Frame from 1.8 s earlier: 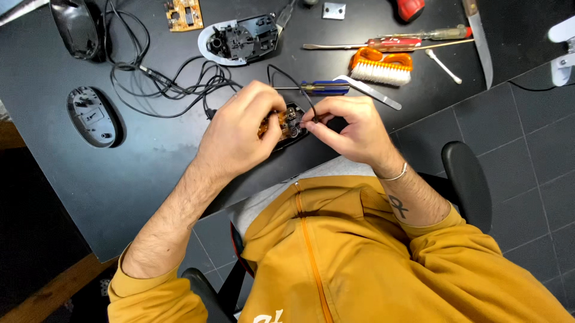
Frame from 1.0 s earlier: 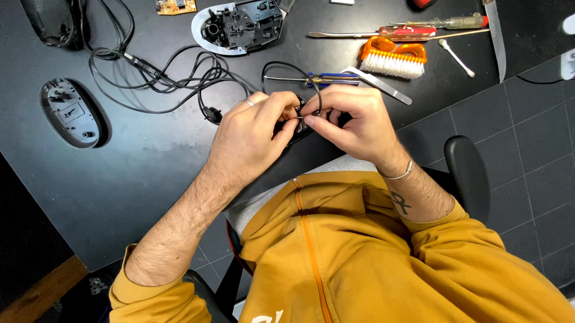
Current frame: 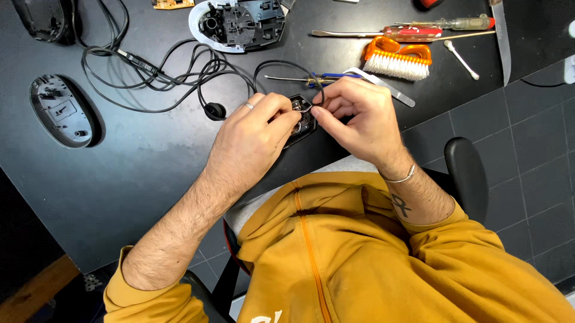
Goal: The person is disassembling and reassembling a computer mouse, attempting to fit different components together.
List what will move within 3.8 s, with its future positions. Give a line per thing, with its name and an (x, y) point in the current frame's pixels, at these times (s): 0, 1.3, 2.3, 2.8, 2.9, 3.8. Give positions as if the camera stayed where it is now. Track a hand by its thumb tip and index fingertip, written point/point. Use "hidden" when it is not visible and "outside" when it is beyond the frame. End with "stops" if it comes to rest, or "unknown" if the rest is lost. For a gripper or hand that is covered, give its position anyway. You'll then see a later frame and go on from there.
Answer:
left hand: (295, 119)/(296, 119) (290, 120)/(292, 123) (288, 119)/(289, 127) stops

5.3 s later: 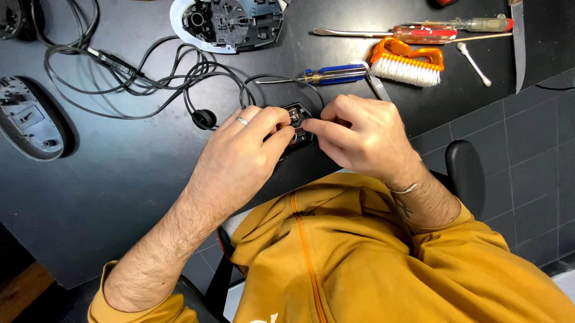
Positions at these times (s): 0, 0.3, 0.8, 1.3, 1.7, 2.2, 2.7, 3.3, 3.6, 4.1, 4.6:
black mouse base with orange circuit board: (292, 128) (294, 129) (294, 125) (286, 124) (304, 132) (290, 139) (283, 139) (285, 133) (284, 132) (281, 131) (281, 128)
black mouse cable: (286, 78) (287, 79) (288, 79) (287, 83) (289, 75) (288, 78) (298, 82) (293, 77) (287, 76) (281, 69) (282, 70)
left hand: (284, 129)/(289, 131) (281, 129)/(288, 130) (303, 143)/(290, 129) (277, 126)/(284, 127) (296, 143)/(292, 135) (288, 148)/(286, 131) (294, 152)/(294, 127) (294, 145)/(294, 126) (296, 145)/(294, 129) (291, 151)/(289, 128) (290, 150)/(294, 122)
right hand: (322, 118)/(308, 125) (322, 118)/(309, 126) (329, 114)/(326, 119) (305, 143)/(321, 116) (315, 134)/(326, 127) (311, 137)/(325, 127) (321, 142)/(332, 126) (319, 130)/(330, 124) (313, 134)/(328, 126) (308, 133)/(317, 121) (306, 134)/(311, 128)

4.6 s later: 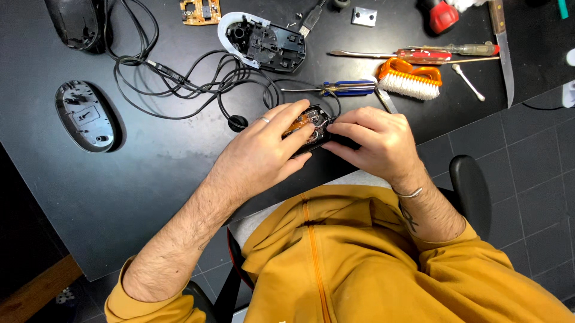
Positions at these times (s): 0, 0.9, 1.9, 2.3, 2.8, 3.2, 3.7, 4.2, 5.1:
metal tweezers: (385, 100) (385, 100) (385, 100) (391, 107) (387, 109) (416, 108) (355, 95) (336, 137) (334, 135)
blue-handled screwdriver: (336, 89) (336, 89) (336, 89) (336, 89) (336, 89) (336, 89) (327, 90) (327, 78) (327, 78)
left hand: (309, 150)/(313, 125) (311, 154)/(306, 131) (313, 151)/(312, 127) (312, 151)/(314, 118) (310, 152)/(308, 109) (309, 154)/(305, 108) (308, 156)/(304, 105) stops
right hand: (324, 136)/(329, 129) (324, 133)/(325, 124) (334, 125)/(330, 122) (387, 102)/(392, 100) (403, 114)/(408, 117) (429, 125)/(425, 117) (361, 103)/(364, 102) (346, 137)/(338, 130) (341, 129)/(335, 128)

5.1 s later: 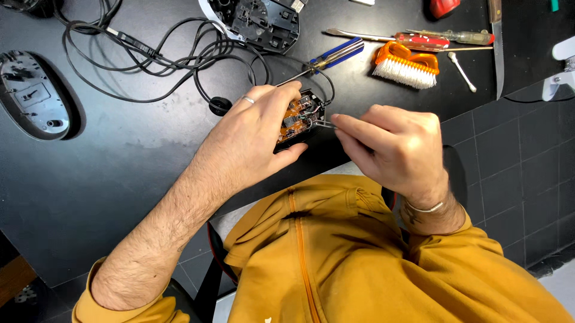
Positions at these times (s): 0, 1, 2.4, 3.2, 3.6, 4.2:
metal tweezers: (331, 126) (336, 112) (337, 114) (341, 114) (344, 115) (367, 102)
left hand: (303, 149)/(298, 90) (305, 149)/(303, 101) (306, 144)/(307, 124) (307, 143)/(309, 112) stops
right hand: (340, 120)/(334, 119) (346, 109)/(343, 110) (350, 112)/(344, 110) (356, 111)/(352, 114) (360, 111)/(356, 116) (374, 104)/(375, 103)

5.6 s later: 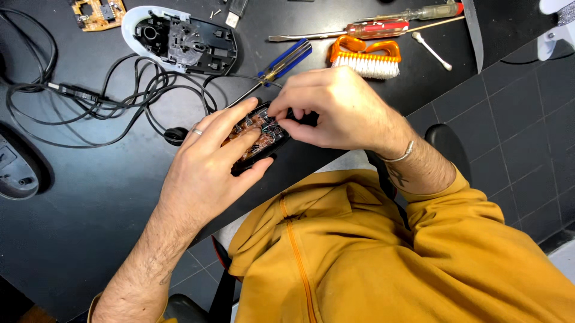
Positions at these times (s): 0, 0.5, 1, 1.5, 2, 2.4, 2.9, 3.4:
left hand: (269, 155)/(258, 135) (266, 157)/(257, 129) (266, 157)/(253, 137) (264, 160)/(263, 144) (264, 159)/(263, 149) (263, 160)/(268, 145) stops
right hand: (281, 116)/(273, 116) (278, 112)/(283, 119) (288, 122)/(280, 129) (282, 139)/(285, 138) (286, 127)/(286, 133) (293, 128)/(287, 136) (294, 125)/(286, 134) (293, 129)/(291, 132)

